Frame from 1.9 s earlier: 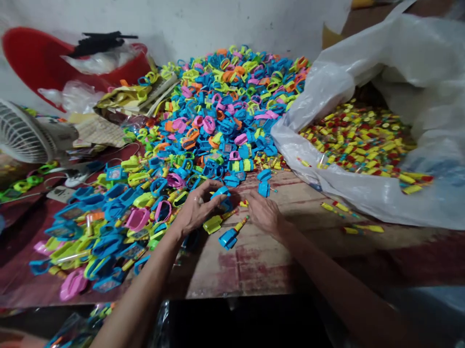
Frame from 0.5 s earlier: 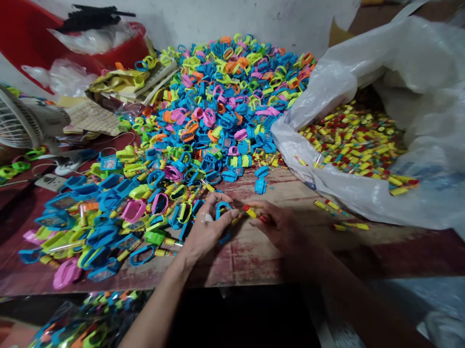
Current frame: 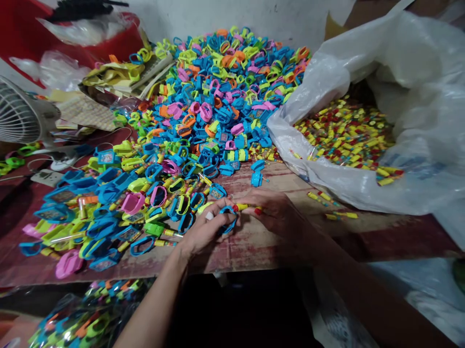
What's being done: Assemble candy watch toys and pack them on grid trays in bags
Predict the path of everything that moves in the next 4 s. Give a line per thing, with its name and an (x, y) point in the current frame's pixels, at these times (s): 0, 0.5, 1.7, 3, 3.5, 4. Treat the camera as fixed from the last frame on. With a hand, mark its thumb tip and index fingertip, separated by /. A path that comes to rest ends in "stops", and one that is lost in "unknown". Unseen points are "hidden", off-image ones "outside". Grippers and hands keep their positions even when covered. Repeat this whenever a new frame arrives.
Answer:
blue toy watch: (228, 220) (240, 242) (234, 198) (237, 221) (191, 187) (156, 162)
yellow candy tube: (242, 207) (255, 233) hidden (249, 215) (197, 180) (159, 155)
left hand: (238, 216)/(235, 212) (255, 231)/(247, 239) (237, 193)/(237, 192) (243, 215)/(242, 221) unknown
right hand: (248, 210)/(235, 205) (271, 232)/(252, 230) (238, 208)/(236, 208) (252, 215)/(242, 215) (285, 220)/(281, 203) (316, 208)/(326, 194)

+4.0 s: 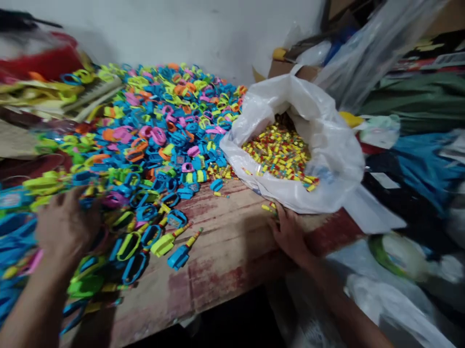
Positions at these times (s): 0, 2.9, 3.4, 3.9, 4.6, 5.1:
lime green toy watch: hidden (211, 203) (202, 200) (191, 223) (200, 241) (203, 245)
yellow candy tube: hidden (224, 203) (215, 208) (216, 211) (217, 228) (219, 228)
yellow candy tube: hidden hidden hidden (228, 210) (231, 227) (235, 227)
left hand: (100, 194)/(93, 186) (206, 205)/(203, 182) (205, 203)/(204, 197) (200, 216)/(202, 219) (209, 238)/(213, 240) (212, 238)/(215, 242)
right hand: (268, 219)/(274, 204) (221, 207)/(216, 200) (208, 207)/(205, 208) (217, 216)/(212, 208) (217, 231)/(208, 229) (220, 231)/(212, 230)

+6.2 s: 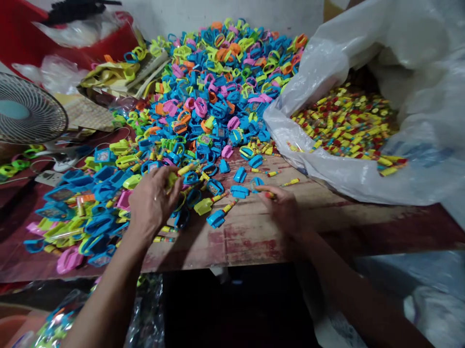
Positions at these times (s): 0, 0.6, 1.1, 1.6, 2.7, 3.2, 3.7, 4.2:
blue toy watch: (240, 191) (229, 196) (223, 199) (221, 214) (232, 222) (222, 220) (188, 176) hidden
blue toy watch: (257, 183) (257, 183) (257, 183) (257, 183) (257, 183) (257, 183) (254, 182) (234, 206)
yellow candy tube: (270, 195) (251, 203) (238, 211) (240, 203) (246, 212) (242, 213) (202, 173) hidden
left hand: (188, 181)/(183, 172) (230, 197)/(230, 189) (224, 196)/(225, 192) (220, 204)/(229, 215) (239, 214)/(239, 222) (235, 214)/(233, 220) (205, 186)/(202, 167) (242, 209)/(243, 201)
right hand: (258, 195)/(251, 189) (235, 201)/(234, 210) (231, 211)/(229, 206) (244, 200)/(235, 204) (248, 214)/(242, 214) (249, 215)/(242, 205) (259, 189)/(257, 193) (276, 186)/(266, 180)

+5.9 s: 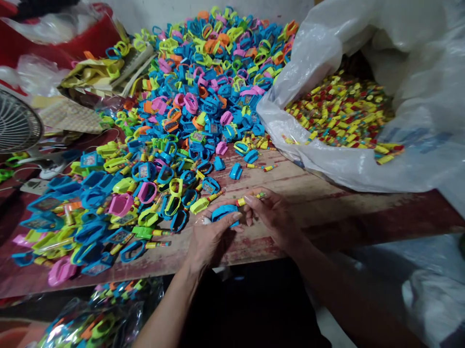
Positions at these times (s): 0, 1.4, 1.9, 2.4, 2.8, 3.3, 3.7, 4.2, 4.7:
blue toy watch: (225, 214) (159, 178) hidden hidden hidden hidden hidden hidden hidden
blue toy watch: (236, 171) (236, 171) (235, 169) (241, 172) (215, 199) (215, 212) (220, 214) (225, 221) (176, 186)
yellow candy tube: (248, 199) (178, 162) hidden hidden hidden hidden hidden hidden hidden
yellow candy tube: hidden hidden (252, 165) (255, 172) (240, 189) (234, 200) (238, 202) (240, 209) (194, 175)
left hand: (242, 212)/(238, 202) (183, 176)/(174, 167) (238, 175)/(231, 172) (244, 175)/(241, 174) (228, 199)/(229, 193) (231, 209)/(229, 200) (235, 212)/(233, 204) (236, 220)/(237, 211) (190, 183)/(190, 173)
right hand: (245, 196)/(245, 201) (247, 183)/(245, 182) (255, 167)/(255, 165) (256, 172)/(253, 171) (241, 191)/(240, 190) (236, 198)/(235, 202) (240, 197)/(240, 206) (241, 204)/(245, 212) unknown

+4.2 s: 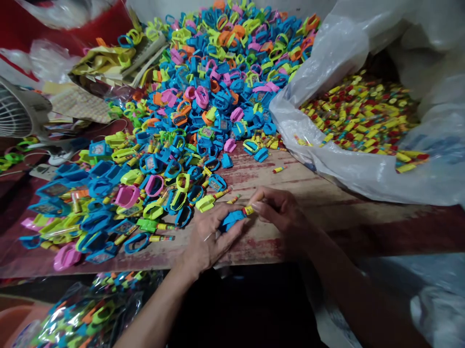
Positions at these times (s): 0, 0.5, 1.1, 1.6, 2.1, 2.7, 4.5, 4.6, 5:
blue toy watch: (233, 220) (184, 181) hidden hidden hidden hidden hidden hidden hidden
blue toy watch: (226, 160) (226, 160) (226, 158) (243, 175) (227, 188) (239, 214) hidden hidden hidden
yellow candy tube: (249, 210) (203, 171) hidden hidden hidden hidden hidden hidden hidden
yellow candy tube: (278, 169) (278, 169) (276, 170) (263, 177) (248, 198) (261, 202) hidden hidden hidden
yellow candy tube: hidden hidden hidden hidden hidden hidden (273, 155) (279, 155) (261, 164)
left hand: (245, 221)/(245, 211) (199, 179)/(198, 169) (232, 159)/(225, 160) (252, 180)/(248, 181) (236, 183)/(235, 180) (247, 211)/(247, 209) (251, 155)/(264, 143) (252, 155)/(260, 145) (253, 172)/(254, 160)

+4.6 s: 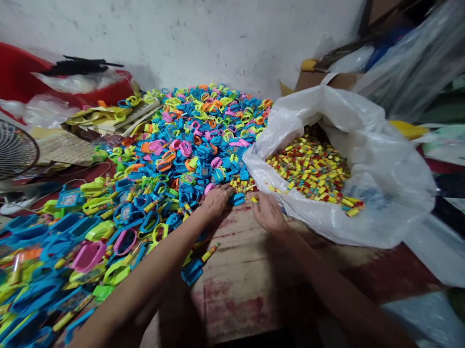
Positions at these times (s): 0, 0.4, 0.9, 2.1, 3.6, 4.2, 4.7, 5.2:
lime green toy watch: hidden (214, 218) (212, 250) (221, 260) (224, 264) (225, 266) (226, 272) (200, 228)
yellow candy tube: (254, 200) (234, 215) (229, 242) (237, 253) (246, 254) (245, 258) (245, 266) (215, 221)
left hand: (230, 200)/(237, 190) (227, 224)/(228, 210) (226, 263)/(225, 249) (235, 266)/(232, 258) (239, 266)/(237, 258) (242, 273)/(237, 265) (244, 276)/(239, 272) (210, 228)/(211, 219)
right hand: (256, 203)/(253, 198) (235, 219)/(229, 214) (234, 244)/(221, 242) (243, 256)/(232, 254) (248, 257)/(241, 259) (247, 262)/(240, 262) (247, 267)/(240, 270) (242, 231)/(238, 211)

